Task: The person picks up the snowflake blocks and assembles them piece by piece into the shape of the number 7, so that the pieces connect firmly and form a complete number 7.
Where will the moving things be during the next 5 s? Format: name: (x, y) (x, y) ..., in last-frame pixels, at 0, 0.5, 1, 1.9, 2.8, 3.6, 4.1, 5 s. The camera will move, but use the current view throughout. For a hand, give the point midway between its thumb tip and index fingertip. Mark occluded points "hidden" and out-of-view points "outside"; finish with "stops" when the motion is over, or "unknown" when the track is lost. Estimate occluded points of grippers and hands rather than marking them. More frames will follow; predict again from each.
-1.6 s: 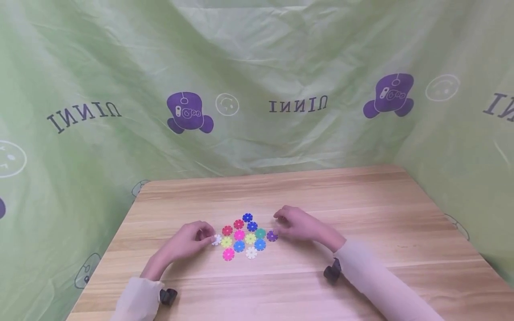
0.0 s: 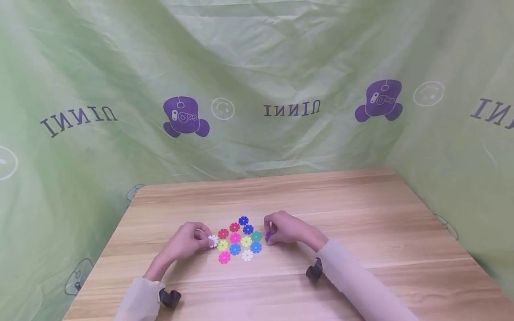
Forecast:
white snowflake block: (213, 242) (236, 229) (255, 225) (263, 217) (269, 221) (269, 217) (268, 217) (273, 215)
purple snowflake block: (269, 236) (270, 227) (272, 219) (271, 216) (276, 218) (277, 215) (276, 215) (281, 213)
left hand: (211, 243) (233, 231) (254, 227) (262, 219) (269, 223) (268, 221) (239, 235) (221, 247)
right hand: (268, 241) (274, 230) (273, 221) (273, 219) (279, 222) (279, 219) (279, 219) (284, 217)

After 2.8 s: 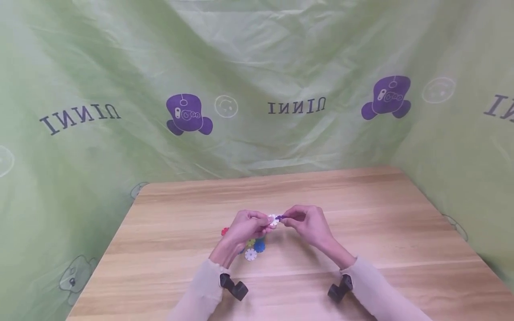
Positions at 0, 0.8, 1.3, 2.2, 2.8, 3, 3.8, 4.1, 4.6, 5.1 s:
yellow snowflake block: (227, 245) (227, 245) (227, 245) (226, 243) (227, 244) (227, 245) (235, 237) (245, 227) (257, 220) (259, 218)
left hand: (273, 223) (271, 220) (243, 235) (225, 246) (226, 248) (226, 248) (233, 238) (242, 228) (255, 223) (257, 220)

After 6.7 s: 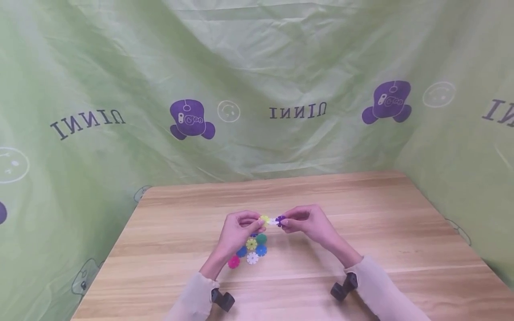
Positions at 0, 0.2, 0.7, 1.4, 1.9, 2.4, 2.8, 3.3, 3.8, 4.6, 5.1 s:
white snowflake block: (272, 221) (273, 221) (279, 219) (281, 219) (279, 219) (277, 219) (278, 220) (277, 222) (278, 224) (277, 227) (283, 221)
purple snowflake block: (281, 221) (281, 220) (287, 219) (289, 218) (287, 218) (286, 219) (286, 219) (286, 220) (286, 221) (285, 223) (292, 218)
red snowflake block: hidden hidden hidden (229, 236) (228, 235) (233, 227) (245, 224) (257, 225) (261, 227) (260, 229) (265, 222)
left hand: (263, 222) (260, 222) (234, 232) (229, 238) (229, 238) (232, 228) (244, 225) (255, 226) (261, 227) (260, 228) (244, 218)

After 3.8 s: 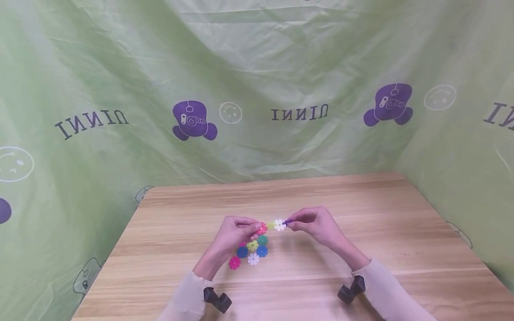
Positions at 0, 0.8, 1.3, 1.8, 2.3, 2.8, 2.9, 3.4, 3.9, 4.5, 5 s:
red snowflake block: (262, 228) (261, 230) (267, 223) (269, 220) (268, 219) (268, 219) (268, 220) (268, 220) (266, 221) (264, 225) (263, 226)
red snowflake block: (241, 230) (241, 230) (241, 230) (241, 231) (240, 227) (239, 227) (239, 225) (247, 220) (253, 223) stops
left hand: (262, 228) (261, 228) (245, 219) (242, 228) (242, 230) (242, 230) (240, 229) (247, 223) (251, 224) (255, 227) (255, 226)

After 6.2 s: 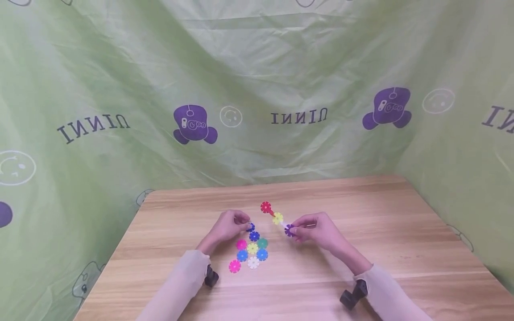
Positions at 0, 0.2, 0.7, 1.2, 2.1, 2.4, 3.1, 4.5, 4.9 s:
white snowflake block: (284, 225) (283, 223) (284, 221) (281, 221) (278, 222) (277, 222) (276, 220) (281, 214) (281, 214)
purple snowflake block: (290, 230) (289, 229) (290, 228) (286, 227) (283, 229) (282, 229) (281, 226) (285, 220) (285, 220)
yellow snowflake block: (278, 218) (277, 217) (278, 215) (276, 215) (273, 215) (272, 215) (271, 214) (276, 208) (276, 207)
red snowflake block: (271, 213) (271, 212) (272, 210) (270, 208) (268, 210) (267, 210) (267, 209) (272, 201) (272, 201)
red snowflake block: (266, 208) (265, 206) (266, 204) (265, 202) (263, 204) (262, 205) (263, 203) (268, 196) (268, 196)
dark blue snowflake block: (251, 227) (251, 227) (250, 225) (259, 226) (275, 234) (277, 234) (279, 231) (280, 226) (279, 226)
left hand: (250, 225) (251, 227) (251, 228) (258, 227) (275, 240) (277, 239) (277, 238) (254, 236) (256, 238)
right hand: (292, 232) (292, 230) (293, 228) (289, 228) (286, 229) (285, 229) (283, 228) (287, 222) (287, 221)

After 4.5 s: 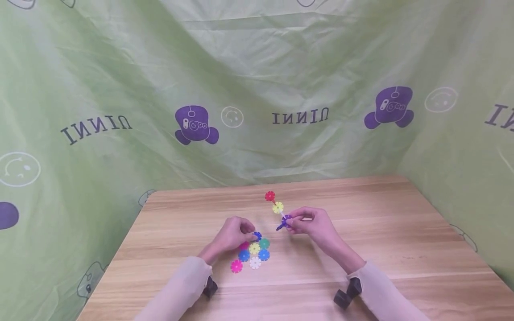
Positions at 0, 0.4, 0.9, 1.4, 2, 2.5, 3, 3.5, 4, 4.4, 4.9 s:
red snowflake block: (274, 202) (273, 202) (273, 202) (272, 202) (267, 205) (266, 208) (265, 207) (262, 205) (264, 204) stops
red snowflake block: (270, 196) (269, 196) (269, 197) (268, 197) (262, 198) (260, 203) (260, 202) (256, 202) (258, 201) (260, 201) (262, 198)
dark blue snowflake block: (257, 236) (257, 235) (255, 233) (265, 234) (272, 238) (274, 240) (272, 238) (274, 235) (278, 232) (280, 231) (281, 229)
left hand: (256, 236) (257, 238) (256, 237) (264, 233) (270, 237) (272, 239) (271, 237) (273, 233) (276, 230) (276, 232) (256, 238)
right hand: (289, 222) (288, 221) (288, 221) (287, 221) (285, 223) (283, 227) (283, 225) (283, 234) (281, 237) (283, 236) (286, 233)

